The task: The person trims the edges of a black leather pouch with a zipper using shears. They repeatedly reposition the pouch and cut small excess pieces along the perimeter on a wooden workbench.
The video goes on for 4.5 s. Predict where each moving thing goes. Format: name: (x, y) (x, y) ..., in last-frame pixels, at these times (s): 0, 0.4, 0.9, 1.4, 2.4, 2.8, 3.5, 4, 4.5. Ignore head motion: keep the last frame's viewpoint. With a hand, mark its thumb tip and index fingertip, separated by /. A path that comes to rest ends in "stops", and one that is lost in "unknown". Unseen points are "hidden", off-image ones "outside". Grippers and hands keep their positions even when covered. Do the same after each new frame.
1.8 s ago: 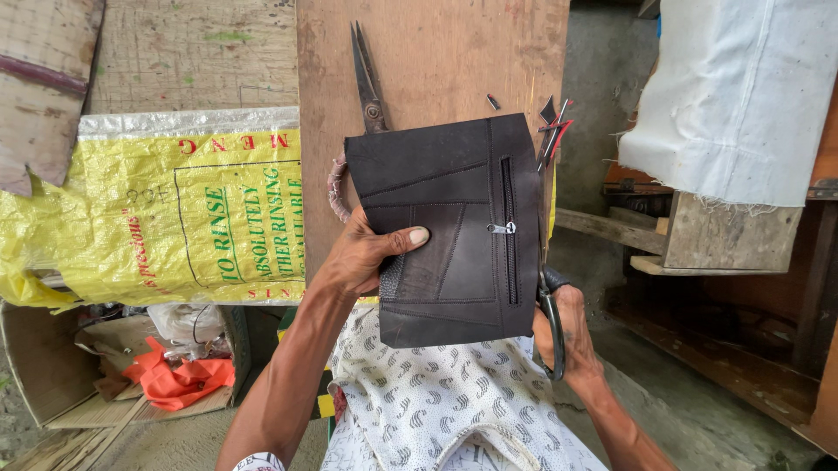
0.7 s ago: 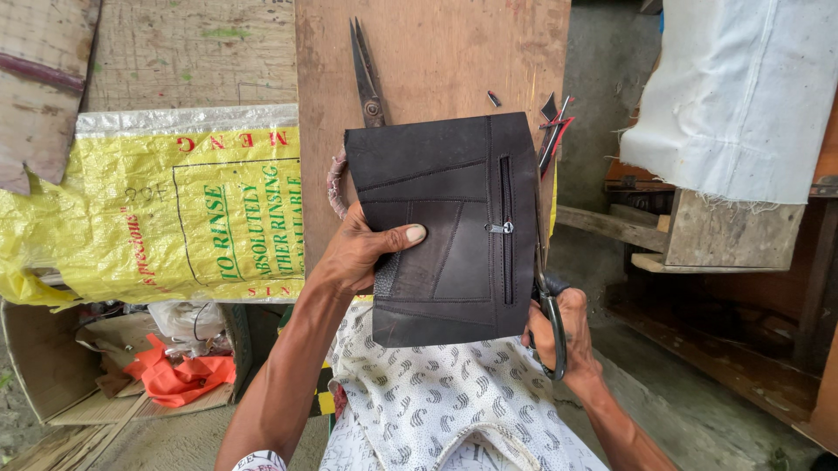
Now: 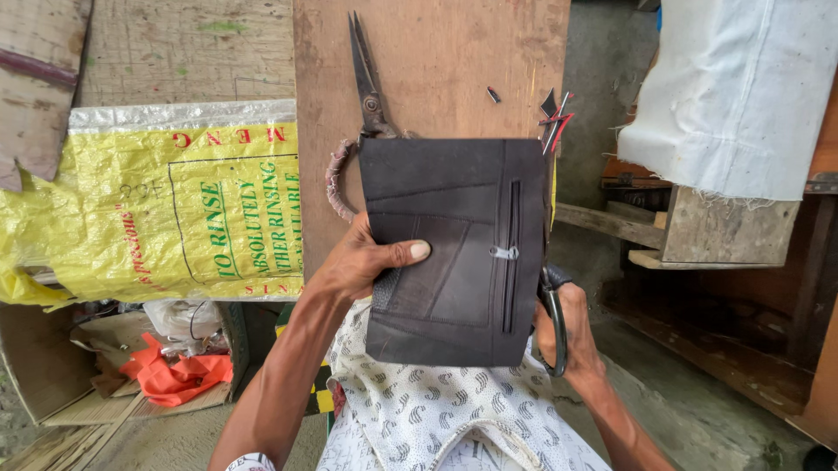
black leather zipper pouch: (452, 250) (457, 257) (456, 256) (456, 257) (392, 141) (407, 101) (291, 51) (292, 90) (279, 85)
black-handled shears: (545, 275) (546, 272) (546, 272) (544, 276) (546, 236) (535, 236) (519, 190) (505, 136) (481, 128)
left hand: (422, 249)/(430, 219) (428, 255)/(434, 223) (426, 253)/(432, 226) (423, 252)/(428, 221) (372, 223)/(386, 218) (265, 127)/(266, 111) (248, 141)/(205, 110) (223, 161)/(245, 167) (213, 170)/(240, 167)
right hand: (540, 299)/(539, 313) (534, 294)/(528, 297) (536, 298)/(537, 312) (539, 299)/(545, 326) (527, 268)/(532, 300) (520, 266)/(527, 290) (502, 234)/(540, 233) (506, 198)/(547, 188) (508, 184)/(535, 173)

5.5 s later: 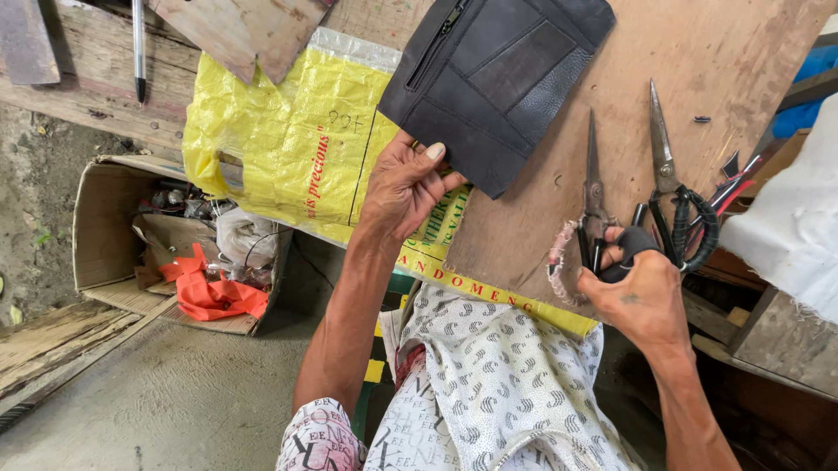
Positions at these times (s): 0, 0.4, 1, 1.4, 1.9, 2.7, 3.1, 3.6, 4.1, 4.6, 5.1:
black leather zipper pouch: (496, 76) (497, 77) (522, 104) (536, 106) (537, 111) (536, 111) (530, 90) (539, 92) (555, 84) (584, 112) (576, 116)
shears with pink cloth-wrapped handles: (594, 199) (593, 216) (608, 251) (607, 251) (602, 266) (606, 273) (614, 278) (622, 286) (621, 292) (621, 292) (623, 285)
left hand: (436, 148)/(444, 115) (436, 152)/(442, 122) (437, 138)/(450, 113) (440, 134)/(449, 128) (441, 134)/(450, 129) (442, 134)/(454, 123) (474, 154)/(466, 124) (532, 175)/(519, 132) (548, 166)/(542, 139) (595, 188)/(589, 150) (586, 191)/(589, 160)
right hand: (584, 271)/(608, 239) (579, 285)/(597, 255) (582, 306)/(590, 289) (583, 307)/(589, 289) (572, 318)/(584, 301) (571, 329)/(582, 318) (576, 332)/(582, 339) (574, 337)/(582, 344) (570, 325)/(576, 344) (581, 333)/(567, 333) (582, 326)/(570, 323)

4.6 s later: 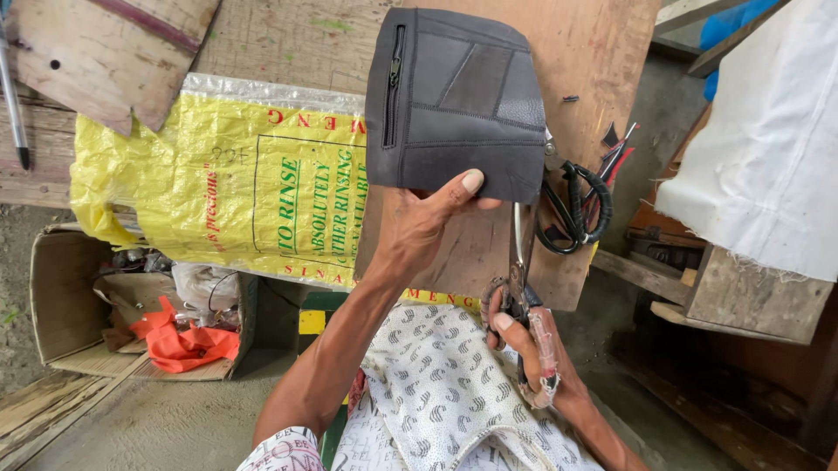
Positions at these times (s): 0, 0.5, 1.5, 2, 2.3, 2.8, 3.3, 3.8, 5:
shears with pink cloth-wrapped handles: (519, 272) (519, 264) (514, 235) stops
right hand: (498, 318)/(492, 320) (497, 311)/(492, 310) (492, 281)/(494, 266) (487, 281)/(493, 268) (495, 279)/(496, 275) (480, 284)/(498, 281) (500, 281)/(502, 272) (476, 288)/(495, 272) (516, 294)/(513, 283)

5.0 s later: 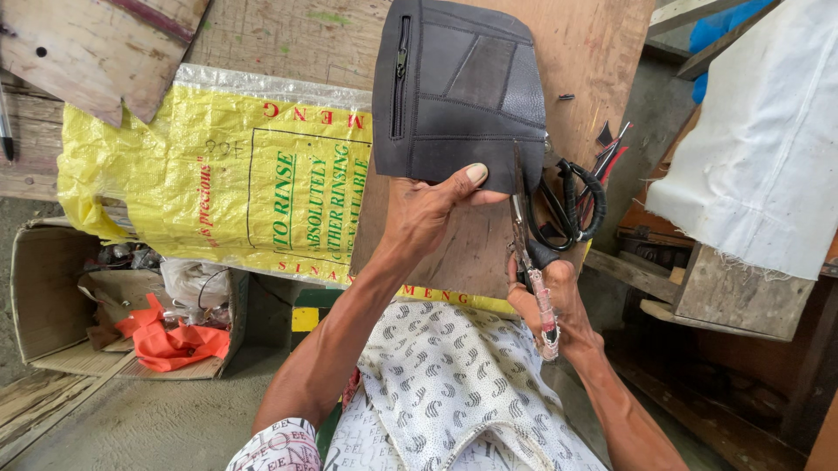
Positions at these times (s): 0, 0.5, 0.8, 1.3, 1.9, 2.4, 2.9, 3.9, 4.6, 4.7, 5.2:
black leather zipper pouch: (458, 94) (463, 94) (464, 95) (463, 98) (472, 105) (471, 104) (420, 63) (406, 57) (416, 85) (421, 93) (430, 110)
shears with pink cloth-wrapped handles: (519, 229) (520, 232) (519, 233) (514, 236) (518, 231) (515, 234) (509, 247) (446, 219) (445, 229) (447, 234) (452, 245)
left hand: (478, 169)/(477, 141) (478, 172)/(477, 141) (478, 173)/(476, 140) (472, 172)/(468, 138) (484, 181)/(481, 146) (482, 183)/(478, 145) (361, 120)/(375, 109) (376, 160)/(374, 114) (388, 183)/(389, 139) (393, 190)/(393, 146) (402, 204)/(401, 160)
right hand: (518, 289)/(514, 279) (516, 291)/(518, 288) (514, 291)/(515, 292) (506, 287)/(508, 291) (510, 286)/(513, 284) (507, 290)/(509, 288) (479, 301)/(494, 317) (448, 269)/(452, 274) (442, 283)/(450, 279) (443, 287)/(451, 288) (449, 301)/(455, 298)

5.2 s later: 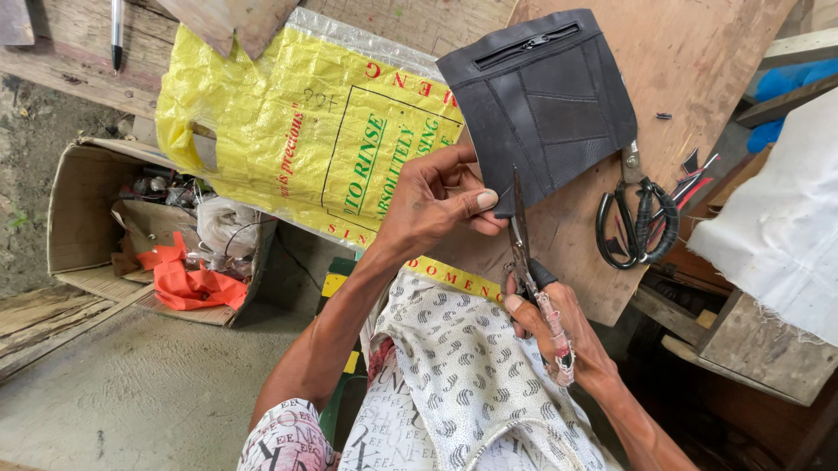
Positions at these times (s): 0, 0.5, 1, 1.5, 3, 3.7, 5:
black leather zipper pouch: (541, 107) (542, 111) (544, 116) (549, 119) (550, 130) (558, 141) (571, 115)
shears with pink cloth-wrapped handles: (519, 246) (517, 253) (521, 261) (522, 264) (533, 264) (537, 272) (545, 272)
left hand: (489, 194)/(494, 151) (487, 185)/(482, 194) (499, 207)/(481, 204) (503, 210)/(484, 215) (521, 234)/(519, 226) (526, 242)/(522, 242) (533, 208)/(530, 200)
right hand: (508, 300)/(510, 298) (510, 304)/(512, 307) (517, 311)/(513, 312) (517, 316)/(515, 321) (523, 304)/(524, 322) (529, 320)/(522, 330) (530, 318)/(529, 330)

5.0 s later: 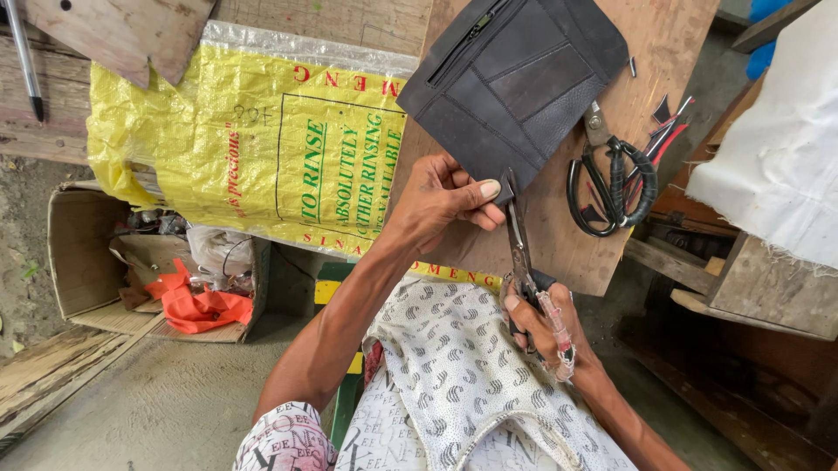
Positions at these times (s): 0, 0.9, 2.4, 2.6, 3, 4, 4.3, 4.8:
black leather zipper pouch: (516, 79) (519, 80) (536, 85) (510, 62) (456, 43) (464, 62) stops
shears with pink cloth-wrapped handles: (519, 249) (521, 249) (524, 259) (526, 268) (529, 247) (511, 241) stops
left hand: (492, 185)/(490, 176) (496, 187)/(493, 178) (498, 184)/(496, 175) (458, 130)/(434, 111) (455, 137)/(434, 118) (466, 156)/(450, 132) (470, 156)/(454, 132) (473, 159)/(466, 149)
right hand: (508, 298)/(511, 310) (496, 294)/(518, 314) (506, 301)/(515, 323) (510, 316)/(528, 329) (532, 296)/(533, 324) (493, 280)/(508, 296) (493, 280)/(520, 302) (494, 283)/(518, 305)

